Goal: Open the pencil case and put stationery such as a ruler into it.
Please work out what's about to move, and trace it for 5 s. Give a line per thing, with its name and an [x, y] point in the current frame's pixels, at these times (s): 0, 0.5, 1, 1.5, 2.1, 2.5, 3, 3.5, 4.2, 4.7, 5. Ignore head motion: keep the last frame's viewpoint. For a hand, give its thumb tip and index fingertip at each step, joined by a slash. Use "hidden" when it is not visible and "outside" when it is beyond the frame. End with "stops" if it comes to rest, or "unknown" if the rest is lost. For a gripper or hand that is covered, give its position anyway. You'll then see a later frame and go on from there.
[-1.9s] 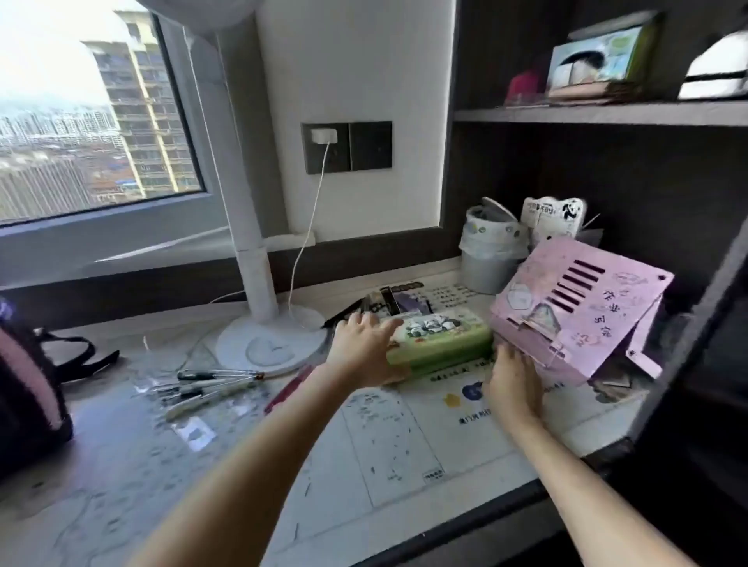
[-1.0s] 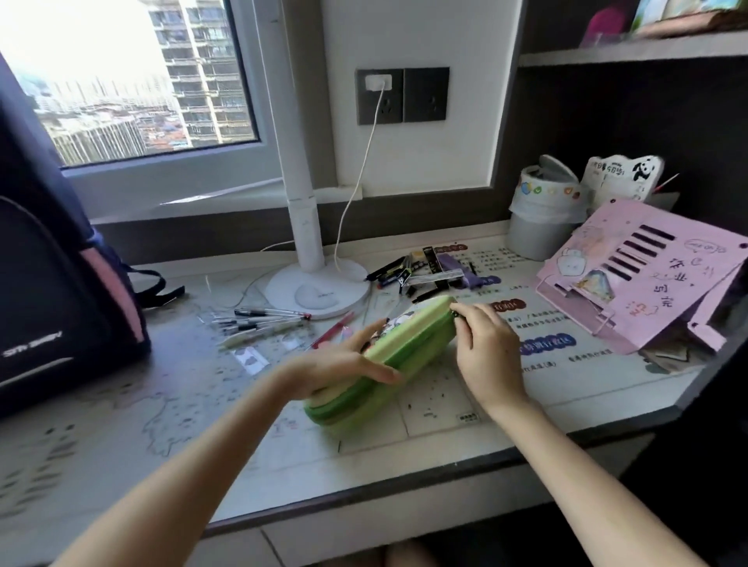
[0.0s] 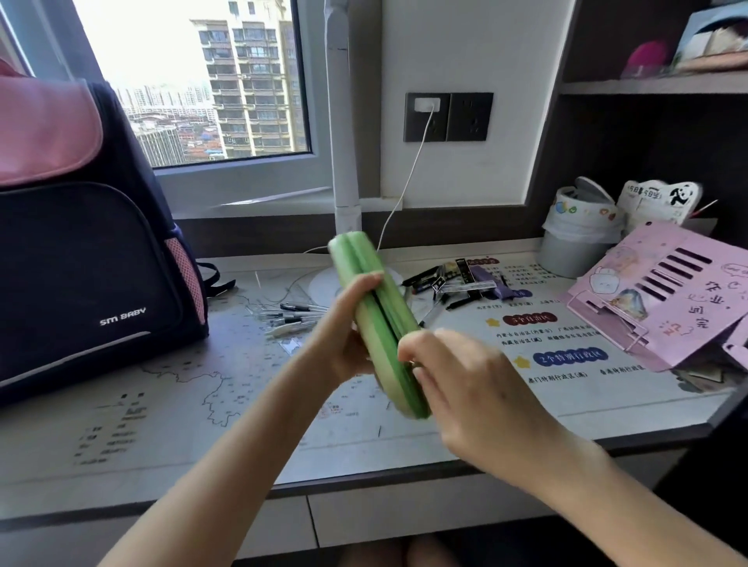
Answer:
green zippered pencil case: [381, 325] [387, 340] [372, 387] [375, 408] [366, 386] [366, 382] [366, 382] [366, 382] [367, 380] [367, 391] [361, 391]
clear straight ruler: [290, 345] [290, 345] hidden hidden hidden hidden [228, 366] [190, 435] [402, 326] [371, 379] [354, 442]
left hand: [392, 282]/[396, 302] [372, 308]/[410, 342] [381, 427]/[413, 334] [384, 389]/[394, 348] [294, 336]/[301, 333] [282, 352]/[293, 338] [227, 401]/[238, 375] [200, 502]/[202, 484] [352, 452]/[358, 419] [320, 372]/[321, 378] [323, 361]/[321, 372]
right hand: [430, 357]/[409, 352] [449, 366]/[442, 371] [451, 371]/[461, 329] [441, 358]/[422, 354] [332, 290]/[340, 296] [287, 311]/[301, 292] [242, 350]/[254, 356] [232, 387]/[225, 391] [433, 357]/[423, 349] [401, 390]/[391, 376] [399, 414]/[382, 419]

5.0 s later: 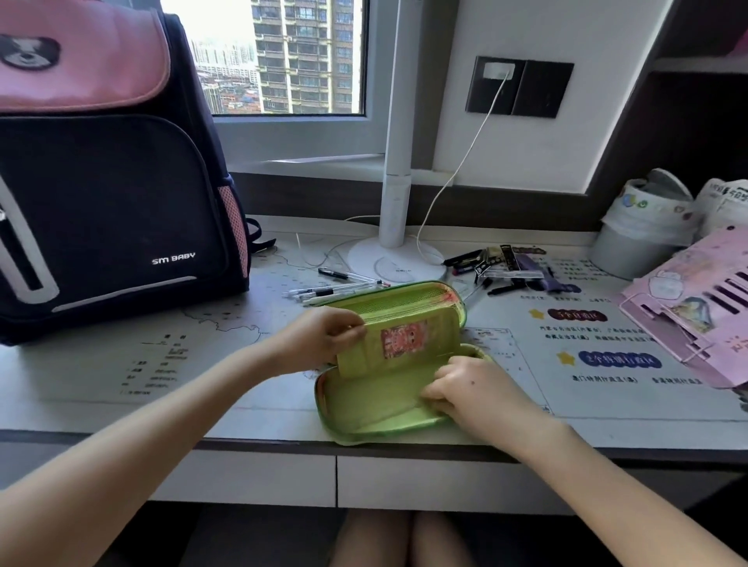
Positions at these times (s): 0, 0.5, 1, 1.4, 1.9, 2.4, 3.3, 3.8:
green zippered pencil case: [393, 365] [394, 368] [405, 377] [405, 377] [405, 377] [405, 377] [408, 372] [399, 372]
long clear set square: hidden hidden hidden hidden [333, 271] [333, 213] [491, 331] [479, 376]
left hand: [365, 328]/[360, 339] [373, 332]/[374, 346] [339, 293]/[338, 302] [305, 265]/[313, 265] [283, 255]/[292, 253] [301, 260]/[308, 259] [409, 408]/[407, 377] [385, 330]/[373, 344]
right hand: [436, 392]/[417, 394] [423, 395]/[424, 393] [416, 267]/[406, 267] [346, 252]/[357, 259] [316, 261]/[336, 258] [315, 196]/[317, 193] [554, 304]/[556, 301] [557, 343]/[562, 339]

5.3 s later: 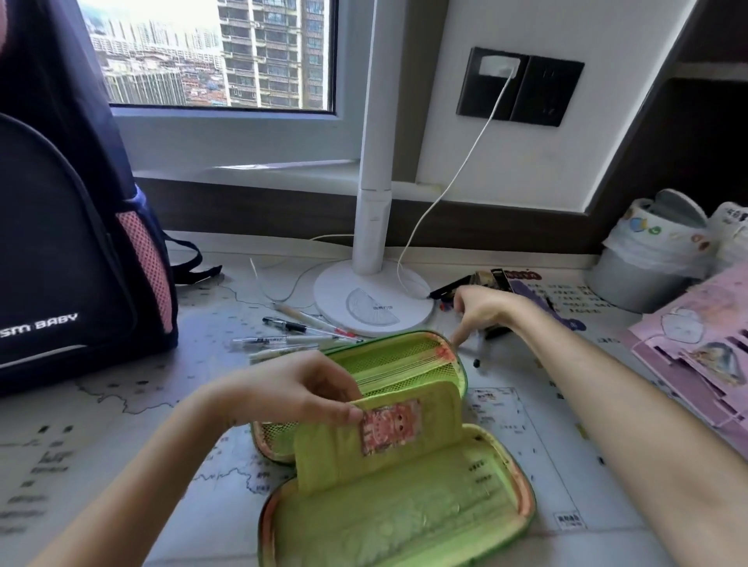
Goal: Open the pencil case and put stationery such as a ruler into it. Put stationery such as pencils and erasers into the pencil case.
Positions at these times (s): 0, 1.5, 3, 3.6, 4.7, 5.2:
green zippered pencil case: [386, 456] [395, 454] [382, 440] [392, 434] [402, 498] [405, 476]
small clear set square: [458, 330] [377, 525] hidden hidden hidden hidden
left hand: [374, 411]/[357, 429] [349, 400]/[342, 396] [345, 464]/[338, 467] [273, 361]/[288, 378] [279, 537]/[321, 480] [290, 449]/[328, 395]
right hand: [448, 349]/[459, 325] [375, 304]/[391, 299] [448, 471]/[432, 450] [289, 390]/[303, 382] [428, 397]/[409, 394] [384, 355]/[365, 350]

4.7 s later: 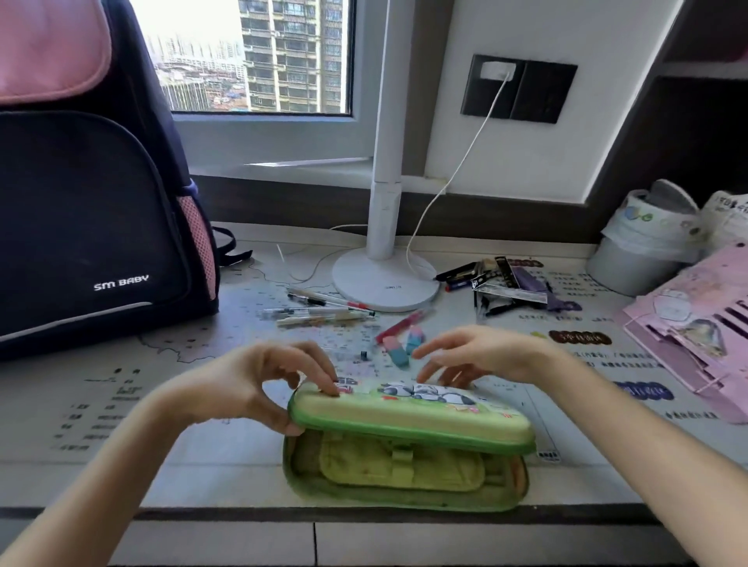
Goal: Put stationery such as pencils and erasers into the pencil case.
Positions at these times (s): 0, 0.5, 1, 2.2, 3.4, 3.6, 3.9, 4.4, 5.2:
green zippered pencil case: [407, 442] [407, 423] [402, 403] [401, 409] stops
flat black refill packet: [510, 293] [510, 293] [497, 286] [399, 360] stops
black and gold refill packet: [507, 275] [507, 275] [507, 275] [507, 275] [407, 333] [395, 333] [411, 342] [406, 368] hidden
clear plastic sleeve: hidden hidden hidden [478, 279] [478, 279] [478, 279] [478, 279] [478, 279] [455, 274]
left hand: [306, 436]/[339, 397] [314, 379]/[344, 347] [336, 309]/[355, 315] [379, 343]/[366, 346] [366, 345]/[363, 350] [364, 353]/[361, 355] [371, 341]/[364, 345] [371, 341]/[364, 347] [370, 353]/[365, 357]
right hand: [429, 354]/[413, 354] [392, 321]/[376, 318] [510, 289]/[508, 278] [449, 332]/[418, 334] [448, 334]/[432, 326] [430, 325]/[424, 334] [423, 332]/[421, 339] [422, 344]/[398, 351] [503, 280]/[488, 273]

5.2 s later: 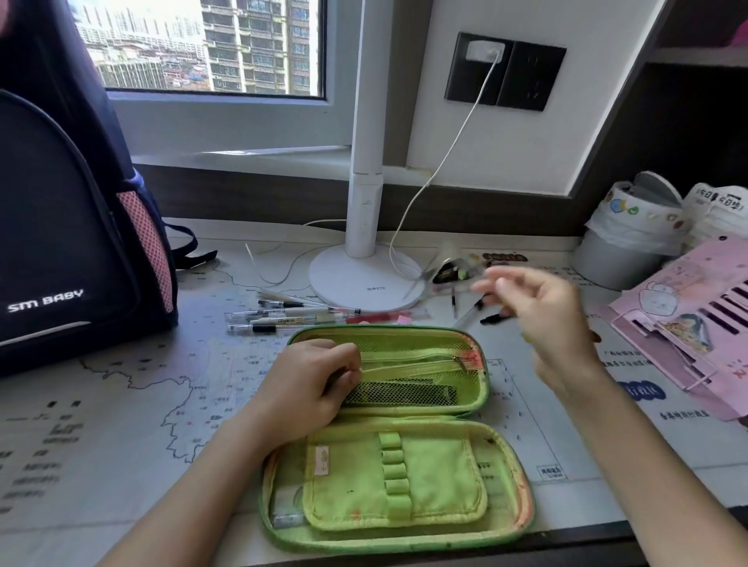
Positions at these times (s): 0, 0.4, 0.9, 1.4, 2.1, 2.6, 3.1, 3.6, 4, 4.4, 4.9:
green zippered pencil case: [394, 433] [394, 433] [392, 431] [388, 424] [397, 424] [393, 422] [390, 413] [390, 408] [401, 411] [402, 414] [391, 443]
clear plastic sleeve: [448, 277] [394, 366] hidden hidden hidden hidden hidden hidden hidden hidden hidden
metal compass and thin pencil bunch: hidden [458, 285] [458, 285] [465, 270] [487, 271] [437, 354] [376, 348] [373, 337] [378, 339] [384, 339] [391, 365]
left hand: [357, 369]/[351, 374] [358, 362]/[352, 366] [356, 349]/[353, 352] [349, 351]/[356, 344] [333, 348]/[337, 347] [335, 350]/[329, 356] [334, 329]/[336, 333] [332, 332]/[335, 338] [349, 343]/[359, 332] [374, 363]/[361, 355] [379, 376]/[365, 371]
right hand: [499, 283]/[484, 275] [407, 357]/[397, 359] [478, 284]/[484, 282] [469, 272]/[470, 277] [482, 269]/[487, 272] [456, 371]/[458, 365] [397, 351]/[390, 342] [413, 361]/[422, 353] [400, 341]/[398, 336] [399, 359]/[407, 353] [525, 287]/[529, 282]

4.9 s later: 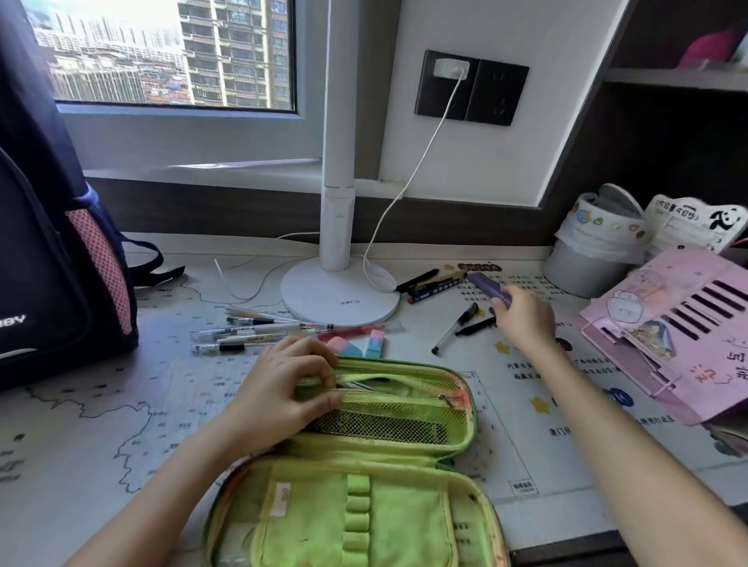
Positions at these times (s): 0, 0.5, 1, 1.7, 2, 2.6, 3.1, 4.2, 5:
slim purple case: [496, 292] [524, 270] [389, 382] [365, 382] [360, 386] hidden hidden hidden hidden
thin black pencil stick: hidden [502, 303] [502, 303] [502, 303] [502, 303] [502, 303] [499, 280] [365, 396] [396, 394]
left hand: [347, 396]/[334, 390] [347, 395]/[333, 395] [343, 400]/[332, 395] [335, 396]/[328, 395] [338, 392]/[331, 392] [343, 371]/[340, 368] [333, 367]/[334, 365] [334, 358]/[333, 364] [332, 350]/[335, 347]
right hand: [498, 298]/[502, 293] [537, 281]/[532, 273] [425, 372]/[410, 373] [377, 384]/[373, 360] [373, 379]/[364, 374] [517, 308]/[522, 323] [507, 296]/[511, 305] [364, 379]/[370, 376] [451, 377]/[435, 385]

